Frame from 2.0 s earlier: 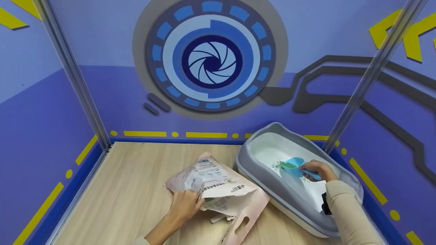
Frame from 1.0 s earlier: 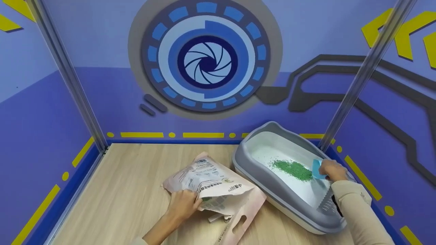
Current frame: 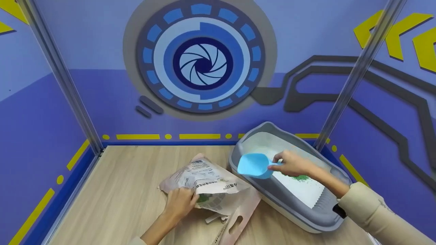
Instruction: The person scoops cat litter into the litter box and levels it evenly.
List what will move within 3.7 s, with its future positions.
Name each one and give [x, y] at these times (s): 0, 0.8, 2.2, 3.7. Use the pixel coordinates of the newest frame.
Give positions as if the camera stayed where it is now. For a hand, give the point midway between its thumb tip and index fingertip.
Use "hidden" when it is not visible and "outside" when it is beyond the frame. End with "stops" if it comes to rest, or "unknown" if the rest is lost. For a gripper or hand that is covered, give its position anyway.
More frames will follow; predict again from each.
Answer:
blue plastic scoop: [258, 166] [242, 198] [214, 204] [218, 203]
right hand: [273, 172] [254, 202] [223, 204] [225, 214]

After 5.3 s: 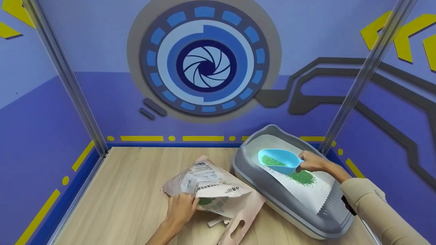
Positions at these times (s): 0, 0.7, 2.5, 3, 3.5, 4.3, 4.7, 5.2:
blue plastic scoop: [282, 161] [300, 169] [283, 159] [263, 180] [241, 202] [223, 192] [220, 199] [216, 198]
right hand: [302, 174] [316, 179] [303, 171] unknown

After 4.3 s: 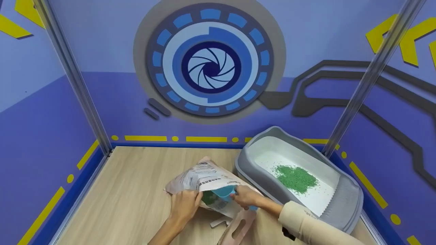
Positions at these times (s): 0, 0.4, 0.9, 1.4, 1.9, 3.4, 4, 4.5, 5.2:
blue plastic scoop: [226, 193] [223, 200] [219, 199] [215, 198] [218, 200] [287, 156] [305, 171] [320, 183] [279, 180]
right hand: [236, 200] [232, 209] unknown

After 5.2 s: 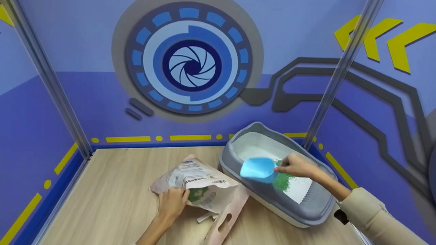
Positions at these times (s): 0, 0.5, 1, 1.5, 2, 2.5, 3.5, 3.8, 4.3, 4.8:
blue plastic scoop: [261, 170] [237, 200] [211, 191] [200, 194] [204, 197] [205, 199] [225, 203] [241, 187] [270, 157] [273, 165]
right hand: [280, 177] [248, 203] [217, 196] [206, 193] [203, 194] [208, 200] [245, 209] [261, 194] [286, 167] [283, 170]

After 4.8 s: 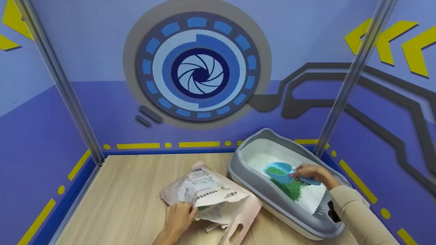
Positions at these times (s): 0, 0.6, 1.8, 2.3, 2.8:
blue plastic scoop: [283, 173] [274, 167] hidden [280, 167] hidden
right hand: [293, 179] [283, 173] unknown

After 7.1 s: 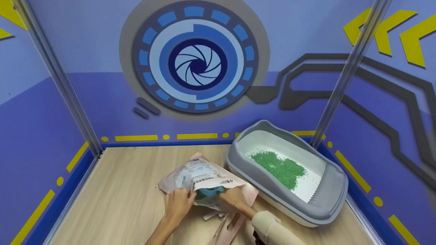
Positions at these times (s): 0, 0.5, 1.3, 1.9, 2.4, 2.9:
blue plastic scoop: [211, 193] [215, 195] [261, 160] [292, 168] [297, 180] [304, 173]
right hand: [223, 194] [237, 205] [283, 172] [307, 178] [307, 183] [314, 178]

